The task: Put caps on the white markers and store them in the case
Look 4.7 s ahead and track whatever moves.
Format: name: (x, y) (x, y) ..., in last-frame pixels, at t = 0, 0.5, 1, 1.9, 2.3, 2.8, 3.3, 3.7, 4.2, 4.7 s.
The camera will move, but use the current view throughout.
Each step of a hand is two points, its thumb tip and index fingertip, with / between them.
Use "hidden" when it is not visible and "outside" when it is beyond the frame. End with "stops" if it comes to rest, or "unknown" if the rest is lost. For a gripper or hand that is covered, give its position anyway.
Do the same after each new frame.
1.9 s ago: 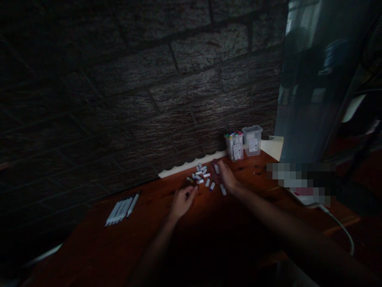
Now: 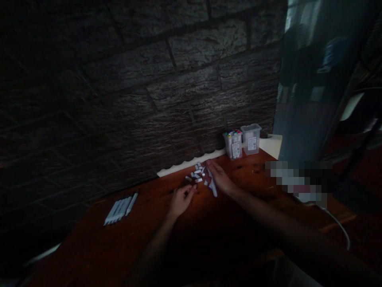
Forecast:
right hand: (208, 162)/(205, 170) (211, 159)/(209, 174) (208, 162)/(207, 172) (209, 162)/(209, 173) (211, 158)/(210, 169) (210, 159)/(209, 171) (208, 161)/(207, 174) (204, 165)/(206, 181) (205, 168)/(206, 179) (209, 160)/(208, 174)

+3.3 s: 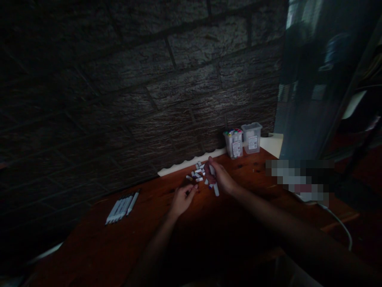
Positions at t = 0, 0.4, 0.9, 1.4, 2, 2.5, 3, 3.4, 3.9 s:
right hand: (209, 160)/(207, 173) (204, 164)/(207, 180) (205, 167)/(207, 178) (210, 159)/(209, 173) (203, 165)/(203, 168) (209, 160)/(205, 174) (210, 161)/(209, 174) (203, 167)/(199, 175) (203, 166)/(200, 173)

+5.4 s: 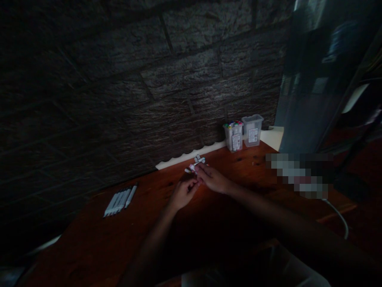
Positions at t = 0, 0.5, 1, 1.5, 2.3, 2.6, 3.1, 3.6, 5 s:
white marker: (201, 175) (197, 179) (197, 177) (197, 175) (197, 176) (198, 176) (198, 175) (198, 175) (214, 171)
left hand: (199, 185)/(201, 186) (197, 186)/(196, 191) (198, 186)/(198, 188) (198, 186)/(199, 188) (198, 186)/(195, 191) (198, 186)/(194, 192) (198, 186)/(194, 191) (198, 187)/(196, 191) (200, 185)/(201, 186)
right hand: (196, 168)/(195, 176) (192, 176)/(190, 179) (193, 175)/(193, 180) (194, 174)/(192, 175) (193, 177)/(189, 177) (192, 178)/(188, 178) (193, 178)/(191, 176) (195, 177)/(189, 172) (207, 154)/(204, 161)

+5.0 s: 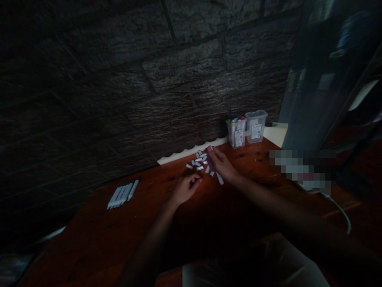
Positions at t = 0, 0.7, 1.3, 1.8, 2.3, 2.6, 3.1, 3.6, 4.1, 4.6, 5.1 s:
white marker: (215, 167) (214, 167) (213, 168) (214, 170) (213, 172) (213, 172) (212, 172) (209, 172) stops
right hand: (209, 149)/(206, 156) (211, 147)/(208, 165) (208, 149)/(206, 164) (206, 150)/(206, 161) (204, 152)/(207, 168) (204, 152)/(207, 168) (202, 154)/(206, 170) (198, 163)/(203, 176) stops

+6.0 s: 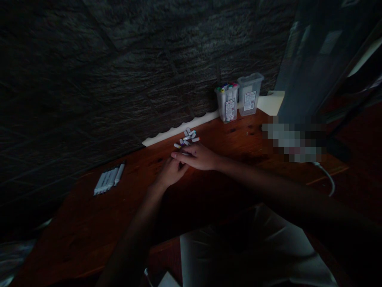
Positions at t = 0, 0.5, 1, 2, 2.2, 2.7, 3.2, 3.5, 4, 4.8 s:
white marker: (191, 156) (191, 156) (191, 156) (191, 157) (191, 157) (190, 159) (189, 161) (190, 157) (206, 145) (205, 144)
right hand: (173, 157)/(181, 164) (173, 157)/(180, 165) (173, 157)/(180, 165) (173, 158)/(179, 165) (173, 159)/(179, 166) (173, 161)/(182, 167) (173, 166)/(181, 170) (174, 160)/(183, 166) (191, 122)/(193, 139) (192, 120)/(193, 138)

